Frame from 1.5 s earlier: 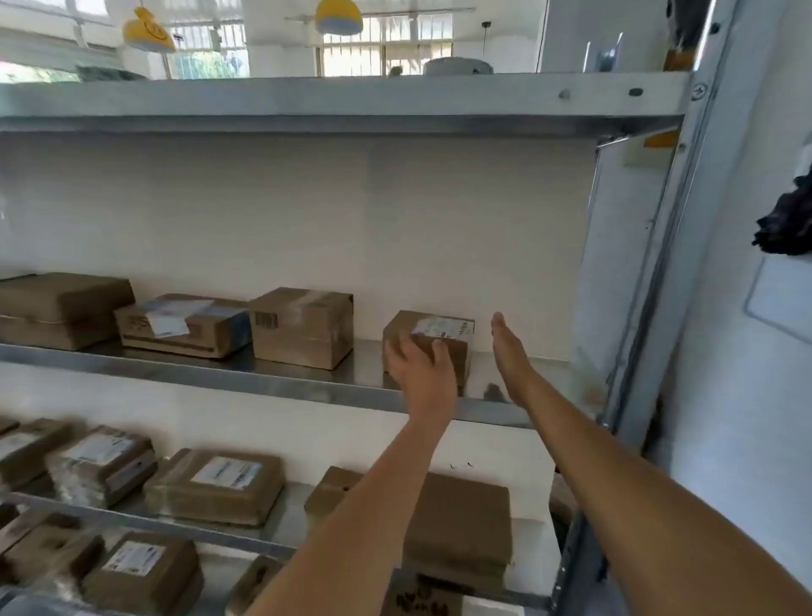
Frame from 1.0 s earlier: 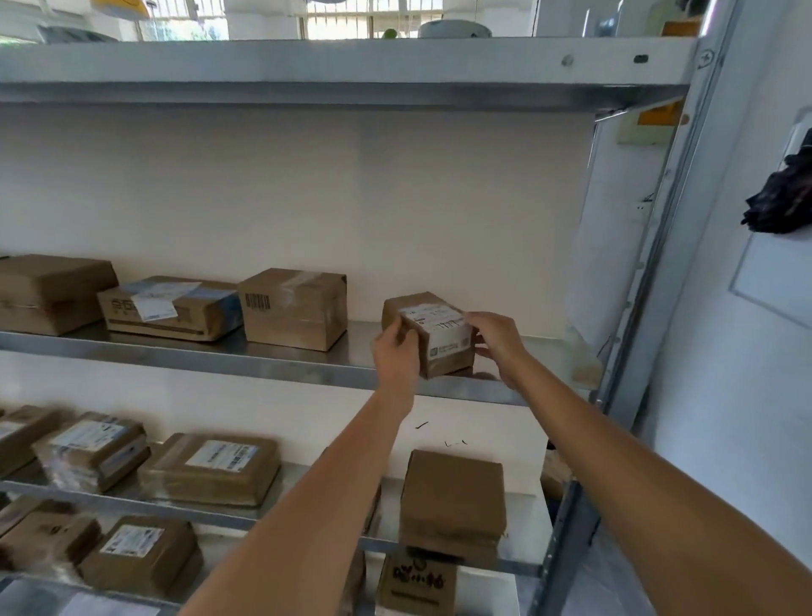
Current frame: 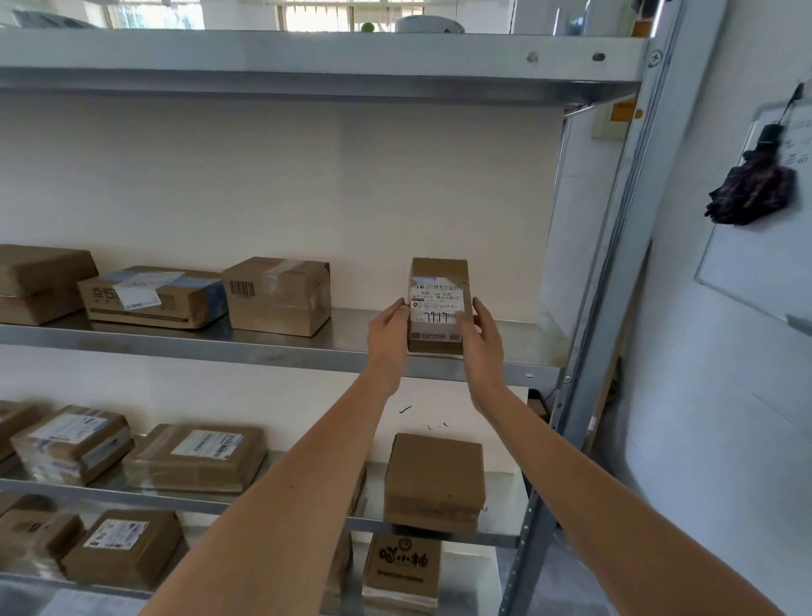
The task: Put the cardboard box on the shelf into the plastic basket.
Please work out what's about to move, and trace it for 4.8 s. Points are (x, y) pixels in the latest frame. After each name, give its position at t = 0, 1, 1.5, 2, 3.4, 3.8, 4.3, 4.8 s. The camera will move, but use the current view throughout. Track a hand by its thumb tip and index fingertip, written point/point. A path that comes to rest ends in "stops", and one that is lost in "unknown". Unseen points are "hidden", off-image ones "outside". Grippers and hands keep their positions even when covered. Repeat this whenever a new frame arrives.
small cardboard box with white shipping label: (439, 306) (466, 319) stops
small cardboard box with handwritten note and barcode: (278, 296) (278, 296) (265, 292) (266, 289) (263, 283) (265, 276) (273, 263) (276, 267)
left hand: (404, 310)/(417, 302) (313, 266)/(318, 261) (224, 269)/(223, 267) (228, 279)/(244, 281) (235, 238)/(259, 253) (239, 251)/(244, 269) (234, 258)/(247, 244) (238, 256)/(254, 242)
right hand: (461, 313)/(468, 298) (428, 274)/(437, 259) (315, 288)/(333, 288) (321, 285)/(319, 286) (270, 245)/(293, 239) (295, 252)/(337, 284) (334, 259)/(341, 249) (341, 266)/(348, 255)

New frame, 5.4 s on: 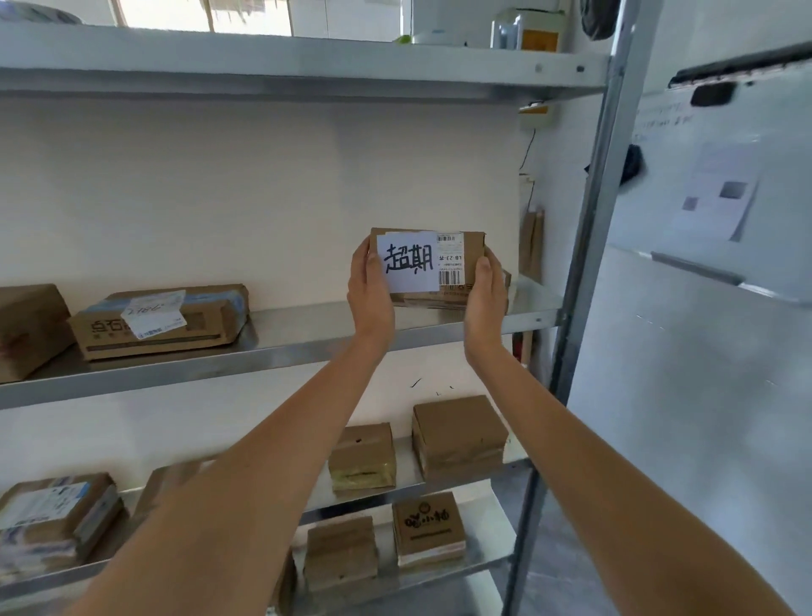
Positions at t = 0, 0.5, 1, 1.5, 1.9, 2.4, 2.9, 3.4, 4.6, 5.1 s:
small cardboard box with handwritten note and barcode: (428, 267) (698, 341) outside outside outside outside outside outside outside outside
left hand: (372, 259)/(375, 241) (632, 314)/(635, 302) outside outside outside outside outside outside outside outside
right hand: (482, 263)/(478, 250) (802, 353)/(781, 331) outside outside outside outside outside outside outside outside

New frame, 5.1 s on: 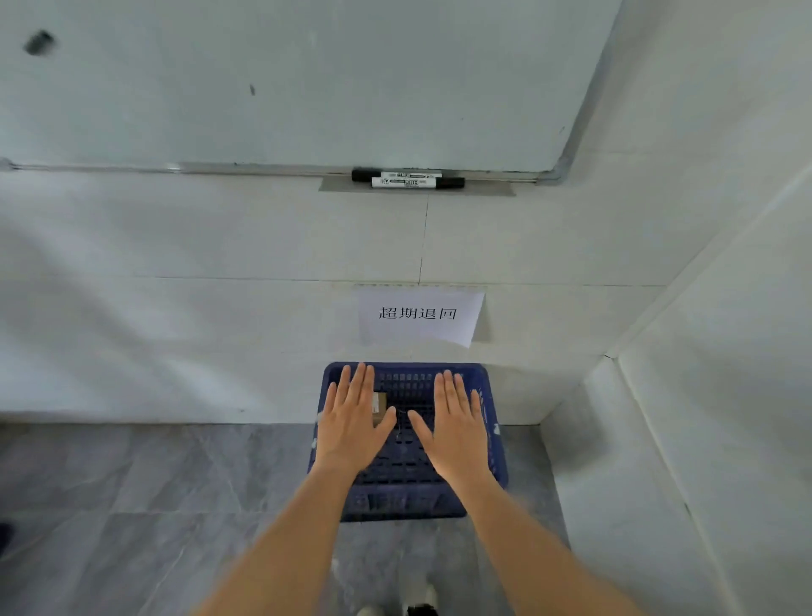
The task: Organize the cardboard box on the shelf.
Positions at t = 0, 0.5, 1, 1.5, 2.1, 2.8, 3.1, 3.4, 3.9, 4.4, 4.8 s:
left hand: (392, 406)/(365, 362) (247, 557)/(178, 501) unknown
right hand: (414, 404)/(443, 376) (282, 547)/(309, 441) outside unknown

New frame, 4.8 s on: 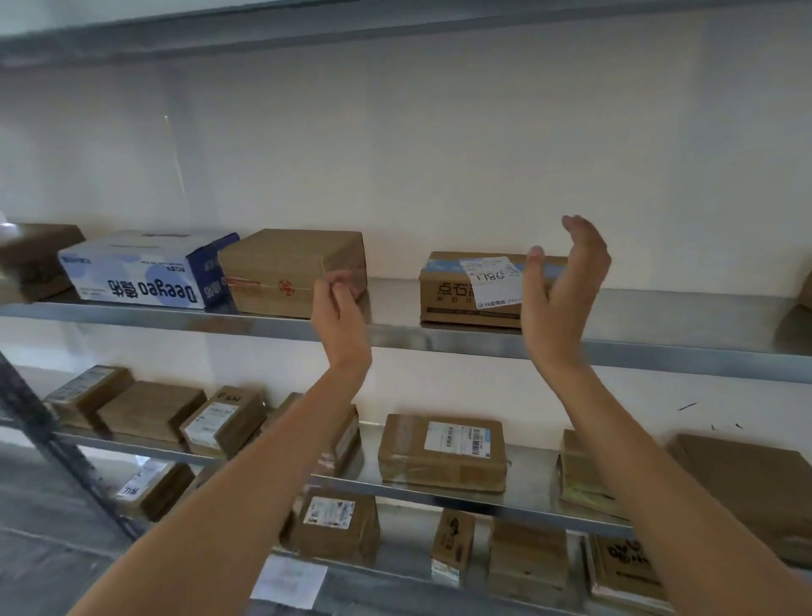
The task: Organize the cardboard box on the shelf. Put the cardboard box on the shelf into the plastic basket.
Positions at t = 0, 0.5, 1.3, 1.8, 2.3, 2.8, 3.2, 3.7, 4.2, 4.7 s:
cardboard box with red-printed tape: (292, 271) (292, 271) (298, 245) (297, 248) (306, 240) (307, 264) (305, 242) (314, 272) (238, 269) (238, 269)
left hand: (338, 291)/(354, 282) (202, 262)/(204, 248) (205, 225)/(247, 232) (213, 218)/(250, 227) (238, 239)/(258, 241) (255, 254)/(269, 257) (242, 236)/(265, 242) (255, 251)/(284, 274) (51, 202)/(65, 186) (66, 248)/(102, 258)
right hand: (541, 247)/(564, 220) (316, 264)/(348, 247) (338, 235)/(345, 242) (346, 218)/(330, 238) (353, 228)/(353, 236) (352, 248)/(333, 263) (354, 223)/(364, 230) (362, 243)/(358, 255) (158, 235)/(189, 217) (176, 253)/(208, 264)

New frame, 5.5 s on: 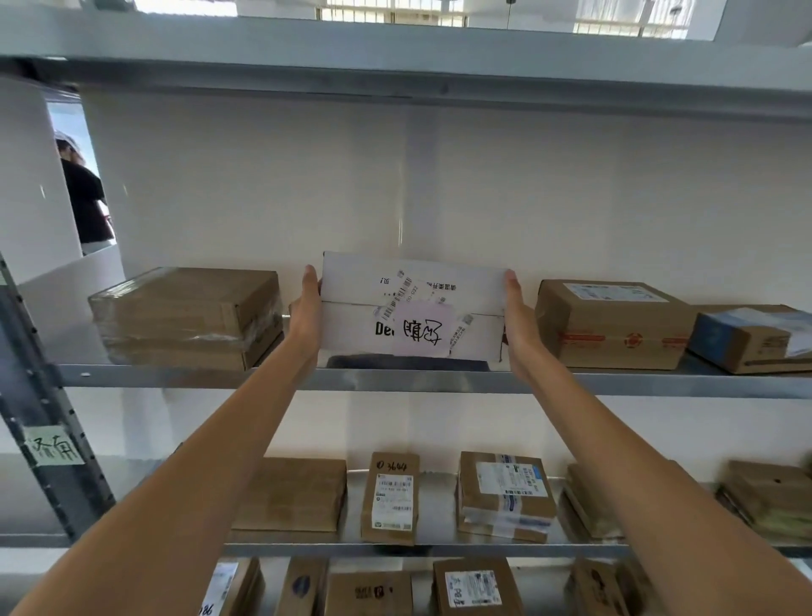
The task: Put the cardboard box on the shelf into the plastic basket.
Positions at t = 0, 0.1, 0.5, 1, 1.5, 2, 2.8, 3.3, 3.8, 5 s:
white and blue Deeyeo box: (412, 307) (415, 303) (417, 281) (403, 265) (411, 318) (431, 279) (515, 307) outside outside outside
left hand: (308, 261)/(344, 282) (314, 260)/(346, 278) (303, 247)/(340, 258) (401, 274)/(368, 253) (379, 308)/(399, 273) (325, 273)/(349, 275) (394, 275)/(418, 274) (764, 399)/(759, 396) outside outside
right hand: (504, 267)/(483, 293) (496, 267)/(483, 286) (503, 270)/(489, 279) (489, 283)/(506, 296) (505, 258)/(486, 269) (522, 291)/(505, 290) (640, 319)/(613, 307) outside outside unknown

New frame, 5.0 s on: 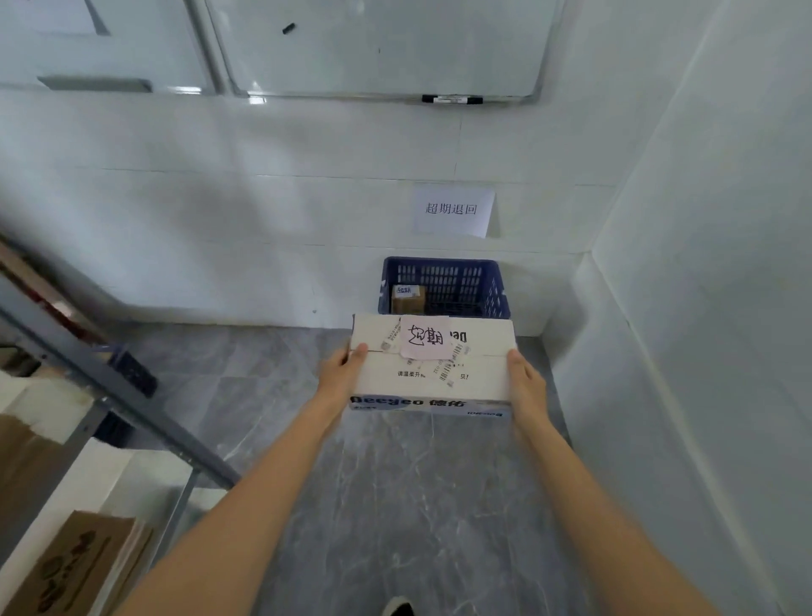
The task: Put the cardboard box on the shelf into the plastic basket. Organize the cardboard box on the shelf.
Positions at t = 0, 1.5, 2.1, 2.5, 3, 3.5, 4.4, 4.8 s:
white and blue Deeyeo box: (431, 365) (441, 266) (429, 301) (420, 311) (421, 304) (418, 305) (418, 305) hidden
left hand: (363, 347)/(368, 346) (407, 260)/(405, 272) (401, 295)/(399, 308) (397, 306)/(390, 315) (404, 299)/(391, 302) (408, 237)/(391, 230) (305, 238)/(266, 239) (288, 351)/(241, 378)
right hand: (512, 354)/(497, 358) (472, 262)/(472, 273) (459, 293)/(453, 306) (449, 302)/(443, 315) (447, 296)/(449, 307) (414, 235)/(417, 228) (312, 231)/(290, 219) (281, 336)/(242, 322)

